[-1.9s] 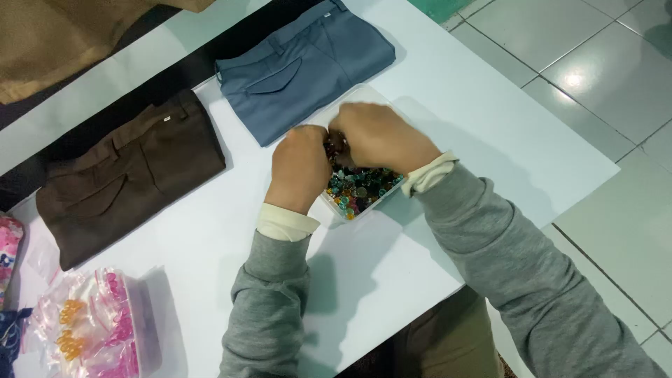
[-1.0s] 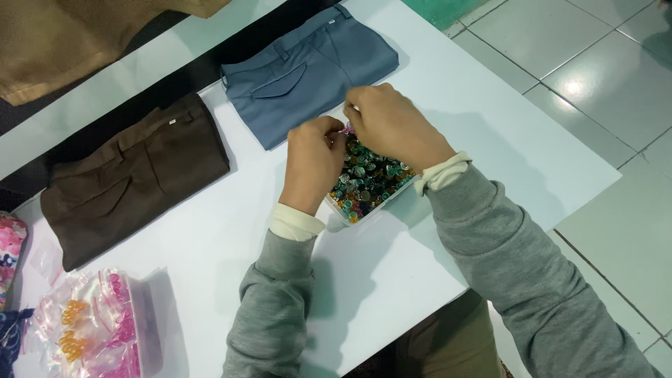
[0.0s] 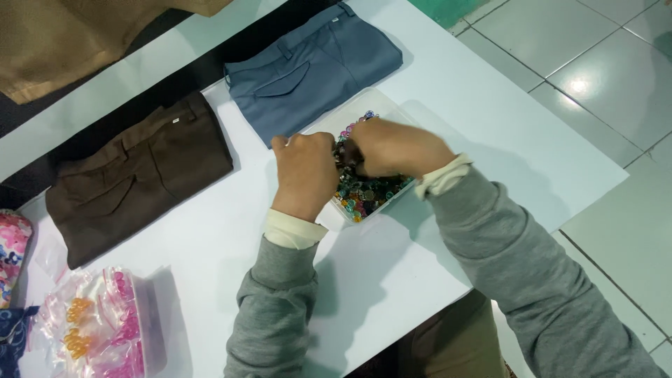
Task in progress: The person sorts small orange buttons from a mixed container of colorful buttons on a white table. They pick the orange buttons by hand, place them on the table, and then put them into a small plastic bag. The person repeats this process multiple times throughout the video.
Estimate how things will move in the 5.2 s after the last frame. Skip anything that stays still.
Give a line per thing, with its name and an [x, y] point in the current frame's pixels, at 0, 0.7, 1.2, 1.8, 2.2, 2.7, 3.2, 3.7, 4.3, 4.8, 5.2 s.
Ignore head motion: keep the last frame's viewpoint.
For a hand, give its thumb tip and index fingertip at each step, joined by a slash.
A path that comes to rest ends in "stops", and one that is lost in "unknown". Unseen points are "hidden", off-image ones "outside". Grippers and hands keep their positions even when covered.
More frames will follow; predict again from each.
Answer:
small orange button: hidden hidden hidden hidden [343, 113] [317, 105] [219, 222] [231, 210] stops
left hand: [317, 165]/[326, 157] [331, 162]/[336, 157] [337, 148]/[345, 142] [340, 156]/[343, 154] [334, 120]/[343, 115] [215, 167]/[220, 161] [231, 220]/[229, 216] [223, 215]/[225, 213] [219, 226]/[219, 210] [200, 211]/[211, 209] [197, 213]/[209, 217]
right hand: [360, 167]/[361, 161] [376, 143]/[373, 140] [377, 137]/[371, 135] [376, 139]/[376, 141] [349, 124]/[344, 123] [319, 115]/[314, 108] [218, 229]/[209, 226] [229, 216]/[226, 208] [232, 217]/[226, 205] [211, 245]/[220, 245] [194, 302]/[229, 301]

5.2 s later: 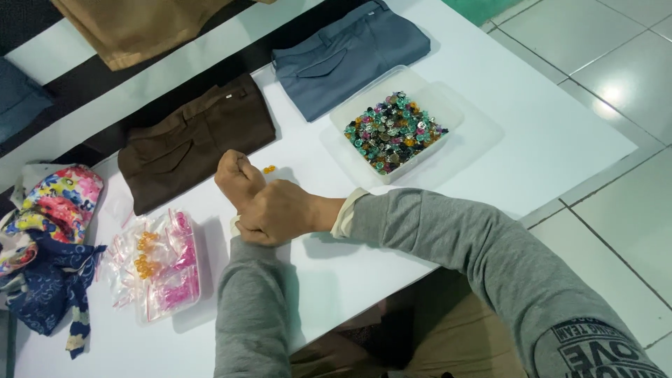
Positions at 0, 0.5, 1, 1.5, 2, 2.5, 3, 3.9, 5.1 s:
left hand: [238, 164]/[249, 168] [263, 135]/[268, 145] [370, 124]/[368, 124] [352, 106]/[358, 100] [352, 114]/[359, 108] [353, 119]/[360, 115] [374, 126]/[373, 121] [356, 96]/[364, 96] [357, 124]/[361, 110]
right hand: [239, 222]/[267, 227] [305, 88]/[311, 91] [392, 107]/[392, 109] [383, 125]/[373, 116] [397, 90]/[397, 93] [399, 104]/[390, 104] [382, 92]/[385, 100] [367, 104]/[362, 97] [390, 98]/[380, 95]

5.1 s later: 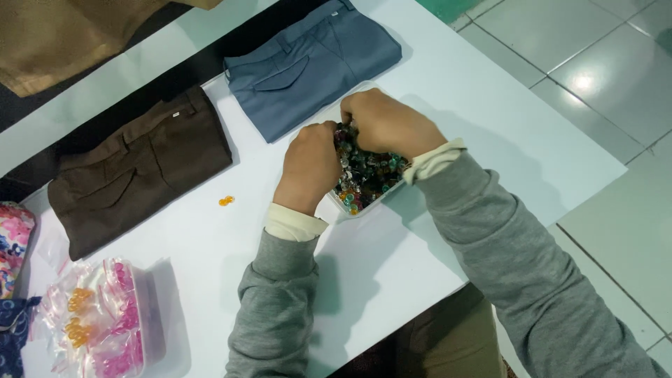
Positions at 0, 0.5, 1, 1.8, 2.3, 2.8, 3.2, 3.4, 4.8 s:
small orange button: hidden hidden hidden hidden hidden hidden [334, 94] [334, 94] [237, 223]
left hand: [327, 154]/[331, 137] [326, 152]/[337, 149] [333, 144]/[339, 135] [333, 135]/[338, 130] [335, 131]/[344, 123] [335, 117]/[336, 105] [316, 100]/[321, 91] [306, 96]/[310, 87] [230, 220]/[227, 212]
right hand: [362, 129]/[351, 123] [374, 105]/[359, 115] [385, 119]/[386, 124] [368, 114]/[365, 118] [366, 111]/[362, 117] [346, 108]/[336, 107] [335, 98]/[336, 95] [337, 95]/[335, 95] [241, 226]/[238, 220]

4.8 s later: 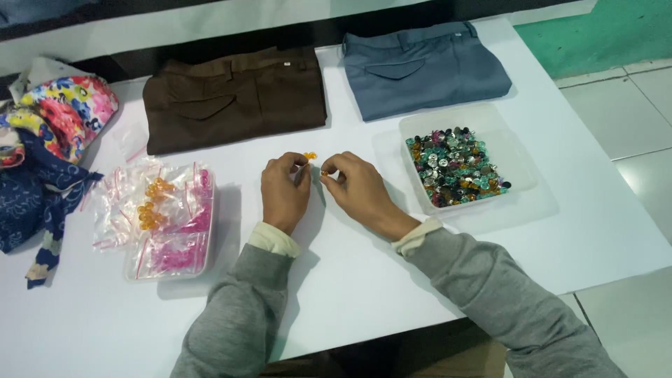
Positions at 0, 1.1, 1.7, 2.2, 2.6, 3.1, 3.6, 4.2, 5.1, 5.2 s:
small orange button: [322, 174] [313, 165] [316, 165] [320, 165] stops
left hand: [305, 172]/[306, 163] [301, 171]/[298, 158] [299, 178]/[310, 160] [309, 174]/[312, 169] [316, 174]/[327, 161] [363, 160]/[383, 151] [432, 169]/[439, 152] [435, 145]/[441, 124] [421, 155]/[421, 147] [419, 154]/[419, 149]
right hand: [325, 179]/[324, 172] [313, 170]/[314, 160] [320, 183]/[316, 187] [341, 149]/[350, 153] [420, 166]/[414, 154] [460, 134]/[459, 142] [480, 135]/[482, 147] [474, 114]/[461, 123] [457, 145]/[460, 134] [465, 142]/[459, 138]

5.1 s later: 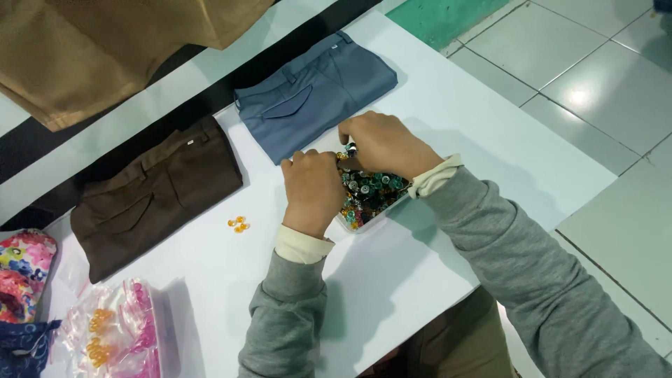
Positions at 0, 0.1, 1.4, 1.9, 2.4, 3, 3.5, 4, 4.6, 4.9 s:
left hand: [328, 178]/[327, 170] [326, 179]/[327, 172] [320, 175]/[327, 164] [328, 183]/[334, 183] [326, 185]/[335, 182] [324, 190]/[328, 191] [323, 177]/[334, 176] [329, 182]/[335, 182] [333, 180]/[333, 182] [330, 172]/[327, 171]
right hand: [350, 159]/[349, 148] [357, 152]/[352, 150] [354, 166]/[355, 174] [363, 153]/[364, 156] [366, 172]/[367, 171] [375, 166]/[379, 170] [374, 163]/[371, 160] [371, 169]/[367, 166] [367, 171]/[359, 170] [351, 152]/[346, 152]

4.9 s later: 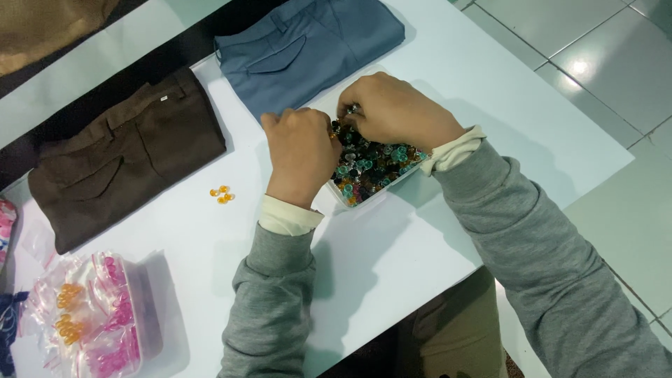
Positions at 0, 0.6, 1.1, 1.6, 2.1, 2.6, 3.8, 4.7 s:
left hand: [325, 139]/[322, 138] [324, 145]/[325, 139] [320, 142]/[329, 143] [359, 147]/[351, 144] [332, 149]/[338, 146] [330, 143]/[342, 144] [330, 144]/[337, 134] [332, 142]/[340, 132]
right hand: [351, 117]/[345, 117] [372, 132]/[349, 130] [384, 133]/[370, 139] [375, 116]/[368, 117] [383, 138]/[380, 147] [377, 115]/[361, 119] [382, 133]/[388, 133] [381, 127]/[386, 133]

